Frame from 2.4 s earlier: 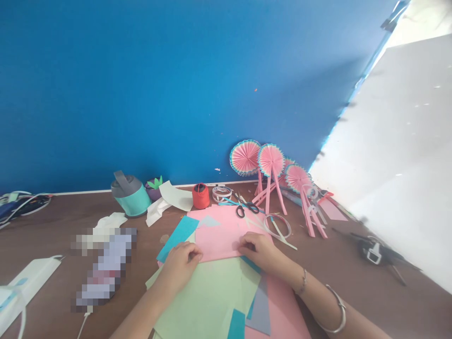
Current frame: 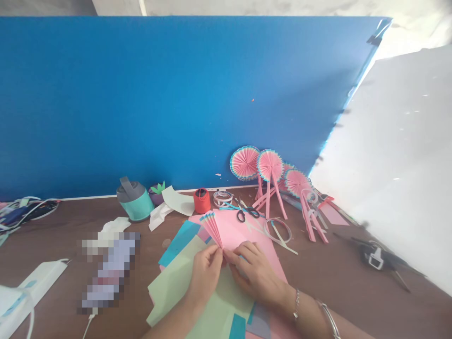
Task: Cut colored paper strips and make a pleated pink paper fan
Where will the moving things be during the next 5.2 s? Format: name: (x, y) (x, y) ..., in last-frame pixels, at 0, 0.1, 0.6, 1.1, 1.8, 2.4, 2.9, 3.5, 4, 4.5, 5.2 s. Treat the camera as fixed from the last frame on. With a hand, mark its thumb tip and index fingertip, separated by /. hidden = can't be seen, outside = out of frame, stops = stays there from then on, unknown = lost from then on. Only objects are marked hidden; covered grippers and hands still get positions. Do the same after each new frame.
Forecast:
pink pleated paper with blue trim: (222, 235) (223, 235) (222, 242) (218, 247) (217, 247) (216, 245) (219, 245) (217, 241) (222, 244) (222, 250) (216, 224)
left hand: (223, 247)/(224, 265) (225, 248)/(226, 263) (212, 260)/(222, 252) (201, 262)/(207, 264) (199, 257)/(202, 262) (203, 263)/(220, 260) (212, 261)/(214, 267) (212, 255)/(215, 259) (208, 252)/(215, 258) (211, 249)/(218, 254) (210, 233)/(213, 248)
right hand: (236, 262)/(222, 253) (234, 263)/(222, 254) (242, 258)/(231, 257) (240, 254)/(231, 258) (239, 249)/(241, 256) (241, 254)/(230, 257) (235, 255)/(237, 263) (225, 251)/(228, 258) (233, 250)/(236, 255) (229, 247)/(230, 250) (222, 252)/(217, 246)

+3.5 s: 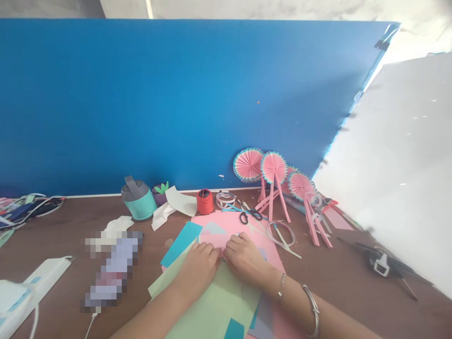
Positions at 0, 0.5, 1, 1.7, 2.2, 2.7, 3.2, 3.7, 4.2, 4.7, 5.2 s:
pink pleated paper with blue trim: (219, 243) (225, 246) (225, 252) (220, 226) (224, 254) (222, 254) (221, 253) (222, 253) (222, 253) (222, 251) (223, 247)
left hand: (214, 258)/(217, 261) (210, 254)/(217, 260) (214, 251)/(221, 256) (213, 235)/(216, 250) (216, 269)/(222, 273) (206, 265)/(211, 271) (200, 262)/(204, 268) (201, 260)/(204, 265) (200, 261)/(203, 266) (208, 265)/(228, 261) (182, 262)/(199, 252)
right hand: (227, 253)/(230, 261) (236, 253)/(238, 257) (232, 250)/(233, 253) (225, 255)/(220, 249) (239, 263)/(237, 268) (244, 257)/(242, 263) (244, 254)/(246, 259) (243, 254)/(244, 258) (244, 254)/(246, 259) (239, 260)/(229, 261) (247, 257)/(245, 262)

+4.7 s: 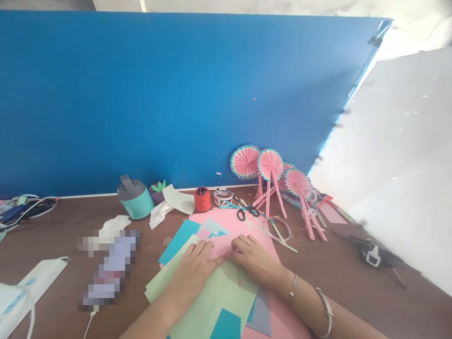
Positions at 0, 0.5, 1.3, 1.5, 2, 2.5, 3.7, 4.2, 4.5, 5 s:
pink pleated paper with blue trim: (220, 247) (221, 242) (226, 224) (227, 246) (217, 249) (218, 248) (218, 247) (218, 240) (213, 238) (225, 235)
left hand: (206, 261)/(226, 256) (181, 259)/(197, 248) (209, 238)/(220, 225) (209, 255)/(222, 246) (200, 257)/(205, 259) (198, 251)/(201, 257) (206, 259)/(222, 253) (180, 248)/(192, 242) (219, 243)/(219, 240) (213, 243)/(222, 235)
right hand: (237, 255)/(227, 256) (245, 251)/(243, 256) (245, 252)/(233, 242) (240, 252)/(233, 253) (241, 251)/(234, 254) (242, 247)/(240, 252) (235, 254)/(223, 254) (241, 249)/(235, 250) (238, 249)/(229, 248) (244, 252)/(232, 240)

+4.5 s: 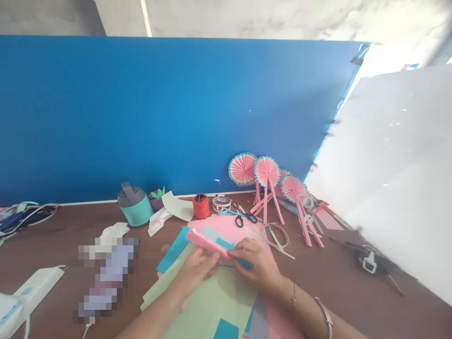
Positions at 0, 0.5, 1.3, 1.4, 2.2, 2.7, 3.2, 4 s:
pink pleated paper with blue trim: (211, 245) (223, 241) (217, 258) (217, 259) (219, 257) (218, 257) (219, 257) (219, 247)
left hand: (217, 250)/(217, 247) (211, 250)/(220, 242) (201, 264)/(206, 267) (199, 263)/(202, 267) (197, 257)/(199, 263) (197, 256)/(199, 264) (195, 256)/(205, 252) (186, 257)/(192, 251)
right hand: (235, 256)/(227, 255) (242, 259)/(230, 247) (241, 260)/(231, 262) (241, 260)/(234, 260) (242, 256)/(239, 258) (241, 254)/(241, 259) (242, 254)/(237, 253) (245, 256)/(240, 257)

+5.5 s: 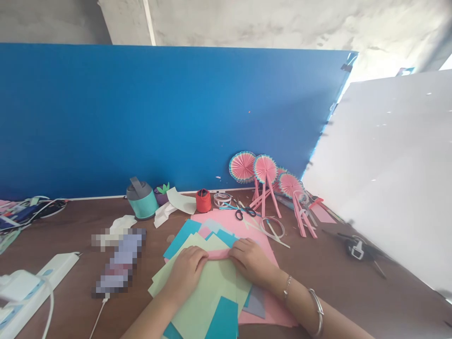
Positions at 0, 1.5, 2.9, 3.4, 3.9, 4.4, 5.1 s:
pink pleated paper with blue trim: (218, 254) (218, 253) (218, 220) (225, 229) (219, 247) (218, 235) (211, 230)
left hand: (206, 257)/(210, 261) (201, 251)/(203, 256) (211, 234)/(210, 224) (217, 240)/(224, 241) (219, 239)/(225, 256) (221, 238)/(218, 242) (210, 228)/(210, 228)
right hand: (233, 255)/(230, 259) (237, 247)/(236, 252) (236, 237)/(229, 241) (224, 238)/(225, 212) (235, 235)/(234, 237) (235, 226)/(232, 217) (223, 248)/(226, 258)

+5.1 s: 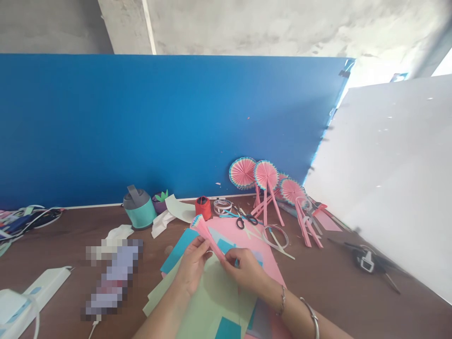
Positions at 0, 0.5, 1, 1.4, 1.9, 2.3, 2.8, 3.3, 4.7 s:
pink pleated paper with blue trim: (211, 241) (209, 246) (201, 232) (200, 232) (201, 232) (195, 230) (192, 229) (192, 229) (191, 226)
black-handled scissors: (244, 218) (244, 218) (244, 218) (242, 218) (246, 224) (235, 246) (230, 253) stops
left hand: (210, 240)/(210, 239) (197, 231)/(196, 229) (214, 241)/(214, 242) (216, 243)/(211, 238) (218, 245)/(211, 237) (214, 242)/(206, 235) (212, 241)/(205, 232) stops
right hand: (224, 260)/(227, 272) (226, 264)/(230, 276) (235, 236)/(235, 249) (244, 220)/(245, 219) (249, 228)/(249, 224) (234, 256)/(230, 248) (234, 265)/(226, 259) (234, 265)/(226, 260) (229, 269)/(224, 259)

